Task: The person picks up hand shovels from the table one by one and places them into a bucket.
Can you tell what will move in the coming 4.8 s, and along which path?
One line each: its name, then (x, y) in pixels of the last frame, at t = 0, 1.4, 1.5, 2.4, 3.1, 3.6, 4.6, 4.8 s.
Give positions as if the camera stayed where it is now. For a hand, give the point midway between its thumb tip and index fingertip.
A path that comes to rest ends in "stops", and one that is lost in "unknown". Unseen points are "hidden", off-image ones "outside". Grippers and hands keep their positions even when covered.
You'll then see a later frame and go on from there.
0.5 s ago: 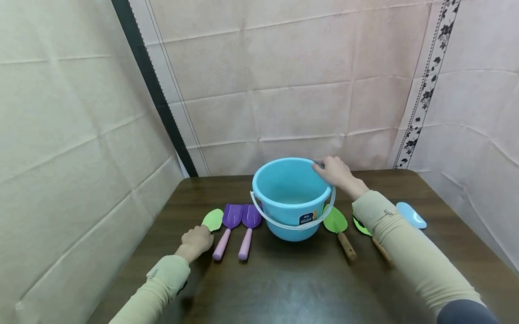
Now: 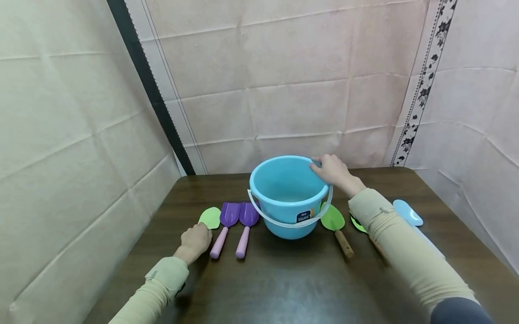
light green shovel with wooden handle: (206, 226) (204, 211) (205, 211) (210, 206) (213, 199) (215, 194) (219, 189) (220, 189)
left hand: (203, 233) (202, 219) (202, 218) (208, 214) (211, 207) (212, 202) (217, 197) (218, 197)

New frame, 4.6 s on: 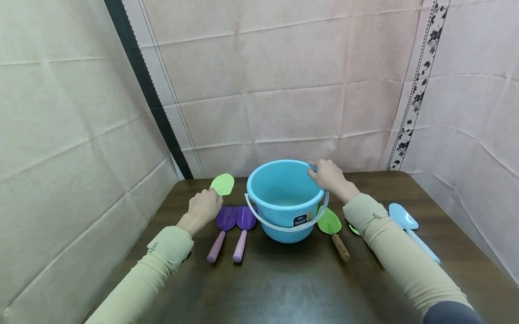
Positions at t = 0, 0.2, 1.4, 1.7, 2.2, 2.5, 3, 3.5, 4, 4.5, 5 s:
light green shovel with wooden handle: (217, 193) (218, 192) (223, 185) (224, 184) (229, 178) (234, 176) (243, 172) (259, 170) (274, 175) (283, 184) (285, 191)
left hand: (214, 201) (216, 200) (220, 194) (221, 193) (227, 188) (231, 185) (241, 181) (256, 178) (269, 184) (279, 191) (282, 197)

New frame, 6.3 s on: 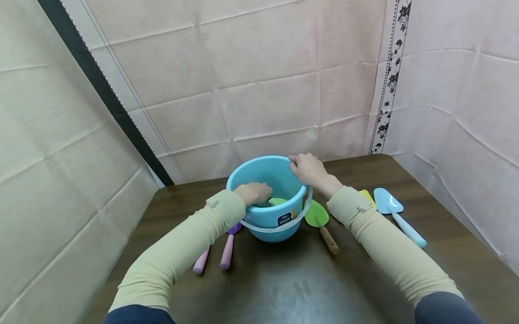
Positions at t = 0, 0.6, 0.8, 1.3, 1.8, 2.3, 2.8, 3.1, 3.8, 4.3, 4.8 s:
purple square shovel with pink handle: (204, 255) (204, 255) (204, 255) (204, 255) (204, 255) (204, 255) (204, 255) (204, 255) (207, 235) stops

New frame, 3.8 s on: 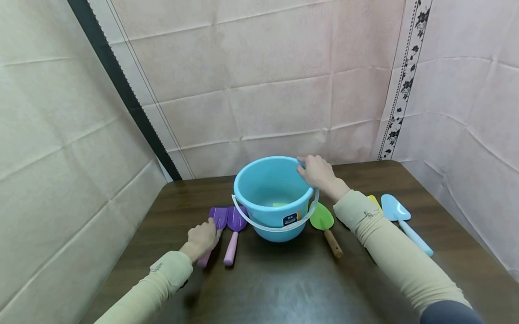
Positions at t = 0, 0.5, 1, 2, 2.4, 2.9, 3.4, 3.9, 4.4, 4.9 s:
purple square shovel with pink handle: (216, 233) (214, 233) (211, 235) (209, 222) (211, 219) (208, 209) (205, 206) (204, 202) stops
left hand: (214, 227) (213, 233) (213, 232) (214, 220) (215, 217) (214, 210) (213, 207) (213, 204) (213, 200) (214, 198)

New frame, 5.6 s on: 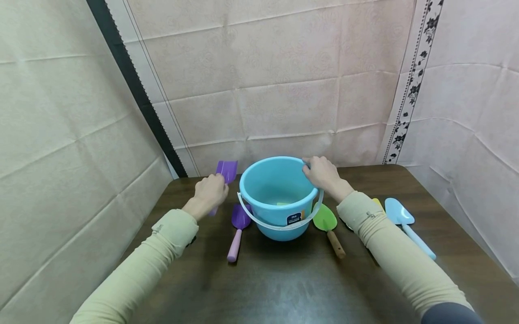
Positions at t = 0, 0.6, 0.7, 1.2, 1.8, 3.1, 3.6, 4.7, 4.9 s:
purple square shovel with pink handle: (222, 185) (231, 176) (234, 175) (252, 174) (269, 179) (281, 190) (283, 194) (289, 200) (290, 201)
left hand: (221, 187) (229, 179) (232, 177) (250, 177) (268, 181) (280, 190) (283, 193) (289, 200) (289, 202)

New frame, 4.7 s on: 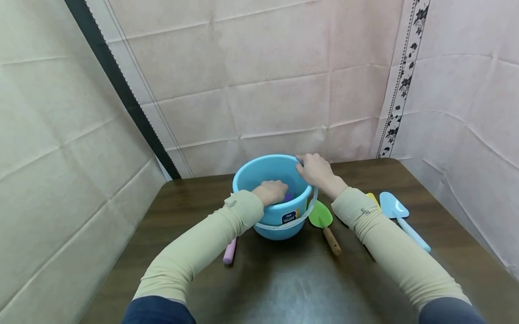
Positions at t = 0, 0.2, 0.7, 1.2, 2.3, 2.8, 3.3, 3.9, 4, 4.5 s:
purple rounded shovel with pink handle: (234, 241) (234, 241) (234, 241) (234, 241) (234, 241) (234, 241) (227, 232) (225, 233) (225, 233) (220, 225)
left hand: (283, 199) (283, 201) (283, 203) (283, 202) (226, 162) (221, 201) (231, 226) (232, 234) (231, 234) (227, 227)

